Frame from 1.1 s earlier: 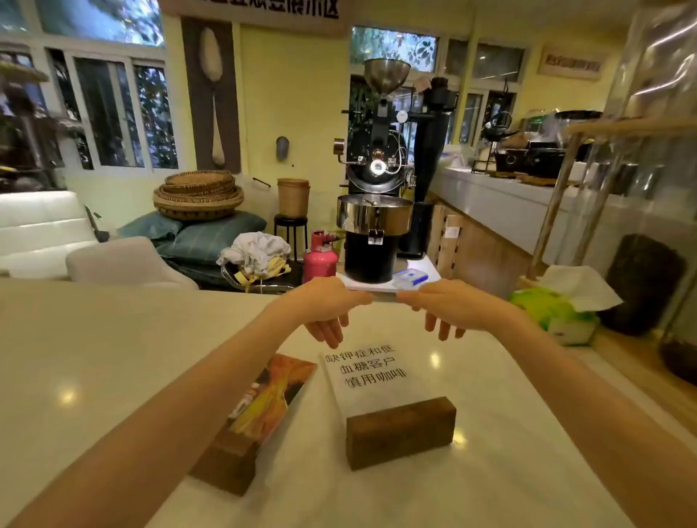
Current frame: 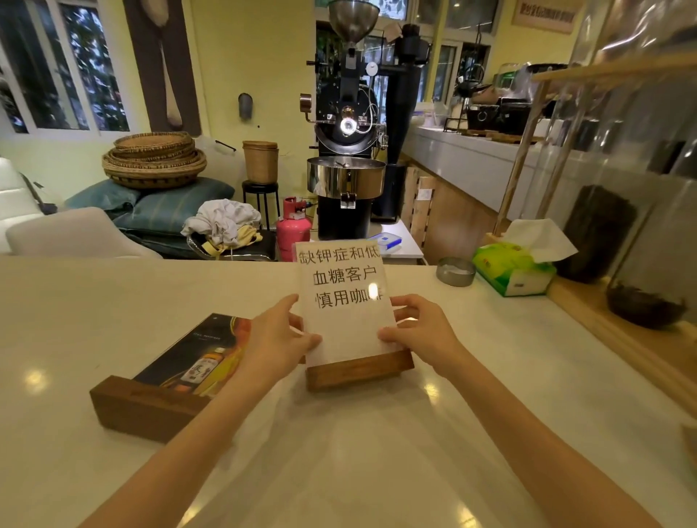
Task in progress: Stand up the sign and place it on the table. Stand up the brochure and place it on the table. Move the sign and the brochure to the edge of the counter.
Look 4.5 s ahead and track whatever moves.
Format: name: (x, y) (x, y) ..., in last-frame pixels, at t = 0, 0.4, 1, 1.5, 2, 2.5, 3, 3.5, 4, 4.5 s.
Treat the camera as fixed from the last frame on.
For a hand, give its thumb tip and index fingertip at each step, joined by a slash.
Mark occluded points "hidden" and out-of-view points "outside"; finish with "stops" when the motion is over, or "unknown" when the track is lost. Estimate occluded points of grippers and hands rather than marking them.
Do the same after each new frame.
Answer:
white text sign with wooden base: (350, 316) (348, 303) (357, 317) (353, 314) (353, 314) (353, 314) (353, 314) (353, 314) (361, 316) (429, 316)
black and orange brochure with wooden base: (187, 372) (187, 372) (187, 372) (187, 372) (177, 375) (180, 314) (191, 324) (196, 326) (207, 324) (319, 293)
left hand: (320, 334)/(299, 288) (317, 328)/(298, 281) (319, 341)/(302, 304) (197, 332)/(209, 326) (170, 364)/(176, 353) (177, 319)/(179, 298) (189, 331)/(181, 312) (226, 363)/(157, 288) (248, 366)/(180, 289) (334, 338)/(285, 264)
right hand: (375, 329)/(385, 301) (373, 326)/(392, 298) (377, 338)/(405, 307) (261, 359)/(264, 369) (220, 381)/(229, 379) (235, 335)/(248, 312) (248, 354)/(262, 323) (368, 341)/(374, 333) (388, 341)/(384, 311) (460, 347)/(452, 314)

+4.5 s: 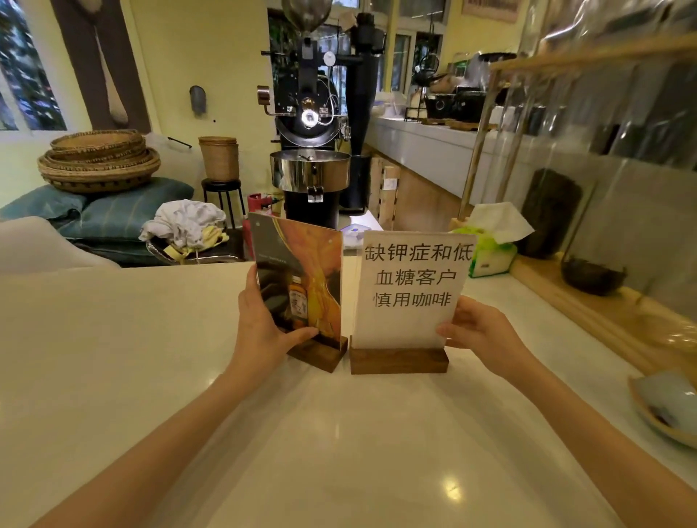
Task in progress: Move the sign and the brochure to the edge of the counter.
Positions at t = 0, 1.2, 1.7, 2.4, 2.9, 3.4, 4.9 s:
white text sign with wooden base: (408, 302) (613, 299) (625, 301) (633, 302) (628, 311) (628, 311) (633, 301)
black and orange brochure with wooden base: (302, 288) (527, 253) (547, 252) (561, 249) (561, 245) (559, 245) (569, 241)
left hand: (318, 331)/(263, 262) (520, 293)/(495, 223) (537, 293)/(525, 230) (557, 299)/(551, 244) (539, 301)/(547, 297) (538, 305)/(548, 294) (570, 311)/(570, 299)
right hand: (439, 328)/(430, 298) (638, 331)/(646, 308) (653, 336)/(659, 329) (658, 317)/(673, 292) (606, 209)/(610, 204) (590, 211)/(593, 222) (636, 231)/(643, 210)

